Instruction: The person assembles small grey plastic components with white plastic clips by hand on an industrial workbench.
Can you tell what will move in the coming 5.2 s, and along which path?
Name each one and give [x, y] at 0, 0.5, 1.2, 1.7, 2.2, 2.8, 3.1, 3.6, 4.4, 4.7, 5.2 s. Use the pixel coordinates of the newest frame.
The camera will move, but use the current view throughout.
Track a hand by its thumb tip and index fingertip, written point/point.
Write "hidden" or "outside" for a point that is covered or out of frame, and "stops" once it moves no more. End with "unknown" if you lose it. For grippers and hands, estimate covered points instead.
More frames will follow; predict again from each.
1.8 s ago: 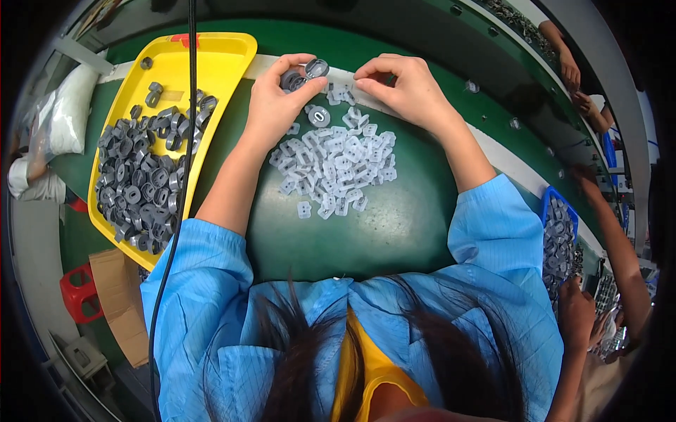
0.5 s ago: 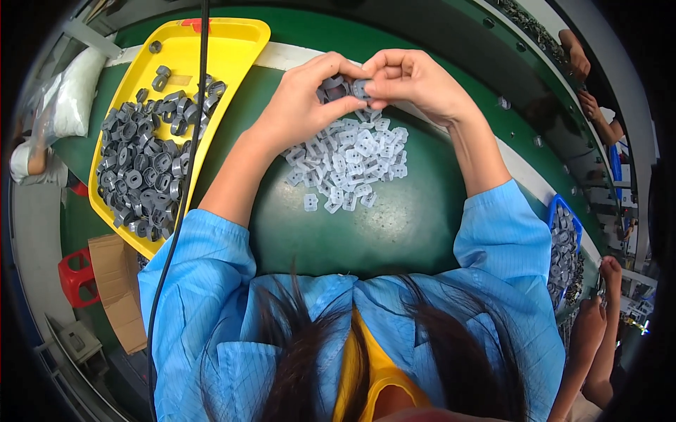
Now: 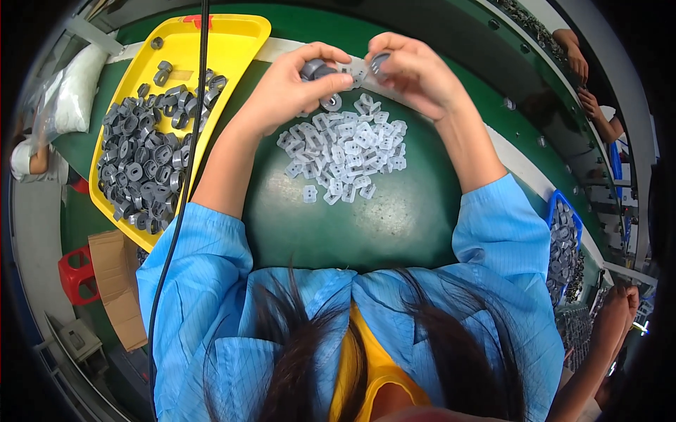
grey round plastic component: [380, 64] [462, 78] stops
grey round plastic component: [322, 72] [312, 59] [344, 67] [357, 80] [392, 49] [496, 111] stops
grey round plastic component: hidden [294, 61] [334, 69] [332, 78] [340, 71] [316, 59] [327, 61] [336, 62] [368, 60] [362, 74] [391, 49]
grey round plastic component: hidden hidden hidden hidden hidden [300, 67] [308, 71] [329, 76] [342, 67] [336, 75] [317, 59]
white plastic clip: [357, 74] [351, 81] [347, 67] [357, 79] [391, 49] hidden hidden hidden hidden hidden hidden
white plastic clip: hidden hidden hidden hidden hidden [341, 70] [343, 66] [347, 58] [371, 59] [362, 70] [391, 48]
left hand: [348, 80]/[346, 66] [325, 68]/[316, 38] [347, 77]/[350, 46] [355, 90]/[357, 65] [344, 79]/[341, 50] [328, 71]/[323, 50] [334, 74]/[324, 51] [351, 70]/[339, 49] [359, 83]/[355, 55] [351, 83]/[348, 62] [334, 70]/[325, 52]
right hand: [381, 62]/[369, 52] [366, 75]/[382, 77] [348, 71]/[353, 71] [364, 82]/[362, 74] [392, 50]/[384, 41] [351, 76]/[350, 62] [370, 87]/[365, 75] [346, 63]/[347, 59] [371, 71]/[375, 55] [369, 70]/[367, 52] [395, 51]/[399, 42]

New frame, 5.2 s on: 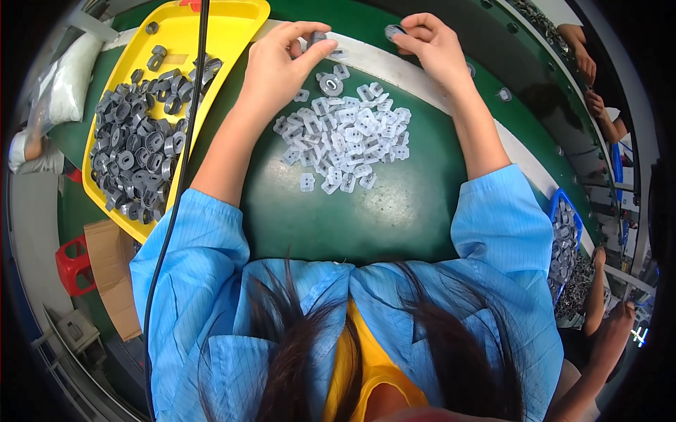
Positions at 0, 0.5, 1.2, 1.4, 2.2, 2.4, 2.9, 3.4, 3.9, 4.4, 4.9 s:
grey round plastic component: [395, 33] [522, 116] stops
grey round plastic component: [316, 41] [311, 42] [342, 46] [340, 55] [381, 37] [396, 37] [494, 87] stops
grey round plastic component: [331, 84] [331, 84] [331, 84] [331, 84] [331, 84] [331, 84] [337, 56] [339, 54] [350, 52] [342, 46] [359, 59]
white plastic clip: hidden hidden [345, 44] [345, 53] [382, 37] [397, 37] hidden hidden hidden hidden hidden
white plastic clip: hidden hidden hidden hidden hidden hidden hidden [363, 54] [350, 51] [341, 45] [360, 58]
left hand: [334, 53]/[326, 35] [320, 54]/[311, 33] [353, 57]/[347, 35] [355, 63]/[349, 40] [346, 85]/[365, 53] [334, 97]/[353, 74] [348, 73]/[347, 42] [344, 69]/[345, 34] [355, 65]/[360, 11] [346, 60]/[342, 5] [365, 72]/[376, 25]
right hand: [399, 36]/[404, 27] [352, 64]/[350, 51] [351, 46]/[354, 42] [352, 55]/[356, 49] [383, 37]/[375, 29] [395, 36]/[400, 27] [383, 81]/[369, 71] [364, 65]/[358, 57] [355, 56]/[355, 54] [351, 48]/[358, 42] [364, 49]/[356, 49]

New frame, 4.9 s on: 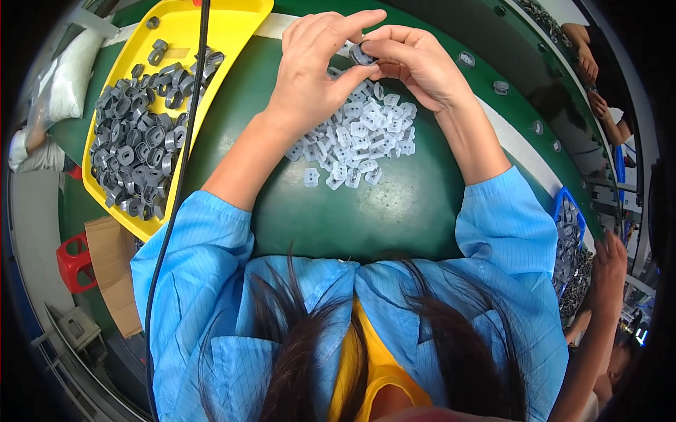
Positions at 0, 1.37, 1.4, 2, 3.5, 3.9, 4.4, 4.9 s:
grey round plastic component: [363, 53] [448, 30] stops
grey round plastic component: hidden hidden hidden [336, 27] [350, 44] [366, 31] [418, 29] hidden
grey round plastic component: hidden hidden hidden [306, 40] [326, 48] [335, 25] [329, 28] [342, 44]
white plastic clip: hidden [341, 46] [341, 46] hidden [353, 42] [364, 29] [417, 29] hidden
left hand: [369, 66]/[380, 18] [242, 64]/[223, 43] [244, 61]/[225, 39] [338, 42]/[331, 17] [356, 54]/[351, 34] [353, 37]/[355, 27] [317, 16]/[339, 21] [355, 59]/[341, 33]
right hand: [367, 43]/[359, 43] [366, 38]/[359, 22] [358, 41]/[348, 25] [358, 51]/[369, 45] [362, 41]/[357, 36] [359, 41]/[362, 24] [413, 30]/[417, 20] [390, 64]/[385, 53]

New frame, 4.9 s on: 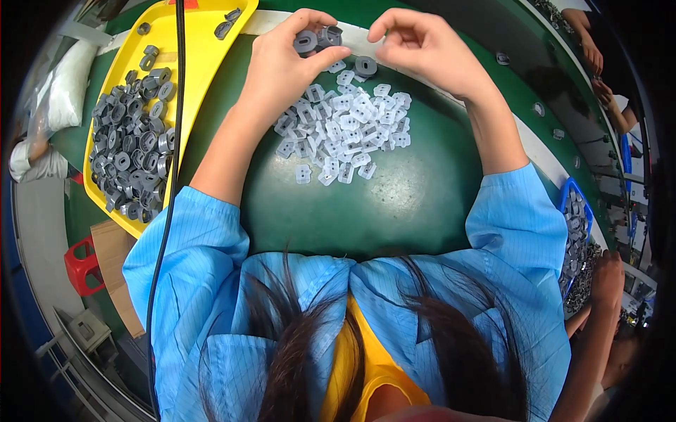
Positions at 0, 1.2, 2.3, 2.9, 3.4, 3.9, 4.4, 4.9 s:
grey round plastic component: [330, 37] [353, 47] [508, 70] stops
grey round plastic component: [305, 42] [322, 48] hidden [338, 36] [335, 38] [351, 40] [345, 34] [346, 39]
white plastic clip: [380, 43] [352, 47] hidden hidden hidden hidden hidden hidden
white plastic clip: hidden hidden [325, 79] [341, 33] [346, 32] [347, 44] [351, 44] [356, 47]
left hand: [345, 52]/[330, 25] [357, 61]/[346, 36] [312, 32]/[307, 24] [343, 54]/[330, 27] [341, 59]/[335, 31] [351, 56]/[337, 32] [347, 57]/[348, 30] [354, 62]/[355, 35]
right hand: [382, 55]/[376, 43] [359, 48]/[357, 45] [334, 71]/[352, 58] [349, 35]/[341, 36] [355, 31]/[358, 30] [347, 36]/[344, 30] [360, 42]/[351, 31] [362, 46]/[354, 32]

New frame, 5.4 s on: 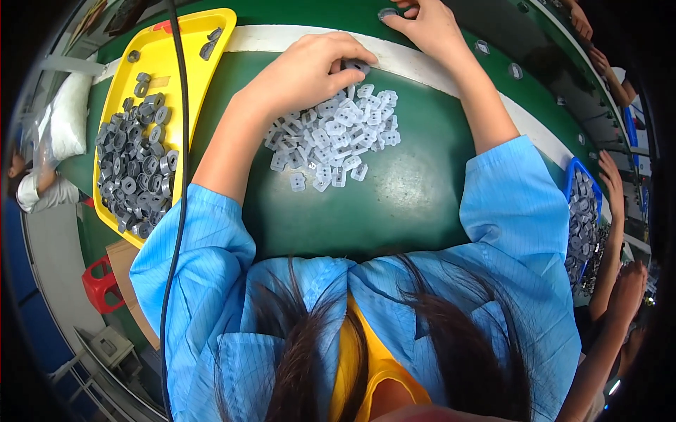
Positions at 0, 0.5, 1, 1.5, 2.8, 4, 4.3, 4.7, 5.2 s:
grey round plastic component: [356, 68] [292, 40] [303, 44] [296, 40] [312, 51] [395, 13] [440, 34] stops
grey round plastic component: hidden hidden hidden hidden hidden hidden [275, 67] [286, 41] [318, 48]
white plastic clip: hidden hidden [356, 89] [308, 36] [319, 49] hidden hidden hidden hidden
white plastic clip: hidden hidden hidden hidden hidden [337, 64] [336, 63] [334, 25] [323, 46]
left hand: [360, 71]/[371, 57] [284, 28]/[290, 29] [318, 58]/[303, 33] [321, 52]/[300, 33] [337, 61]/[319, 37] [293, 54]/[300, 22] [295, 69]/[282, 36] [282, 52]/[283, 39] [310, 42]/[313, 39]
right hand: [390, 18]/[394, 9] [365, 77]/[362, 65] [370, 89]/[374, 80] [312, 35]/[313, 30] [323, 47]/[317, 43] [385, 9]/[393, 0] [343, 67]/[331, 55] [344, 32]/[342, 28] [331, 48]/[336, 44]

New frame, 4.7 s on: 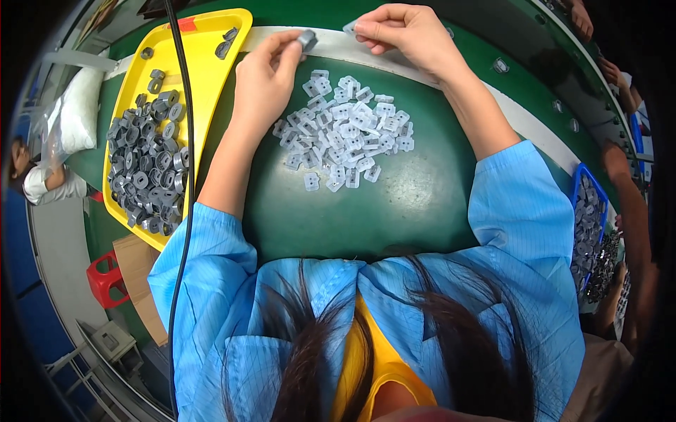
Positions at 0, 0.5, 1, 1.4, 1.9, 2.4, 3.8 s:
grey round plastic component: [306, 40] [337, 49] [341, 50] [341, 40] [363, 52] hidden [440, 30]
grey round plastic component: hidden [330, 67] [330, 64] [326, 54] [321, 53] [308, 50] [338, 40]
white plastic clip: [352, 27] [341, 48] [343, 50] [344, 37] [362, 50] hidden hidden
left hand: [301, 51]/[301, 39] [329, 43]/[331, 40] [334, 41]/[336, 44] [327, 37]/[339, 32] [338, 51]/[338, 45] [328, 53]/[313, 41] [319, 35]/[332, 28]
right hand: [362, 35]/[359, 30] [349, 49]/[353, 46] [352, 46]/[347, 44] [348, 39]/[353, 31] [353, 54]/[357, 39] [381, 42]/[396, 35] [344, 38]/[342, 32]

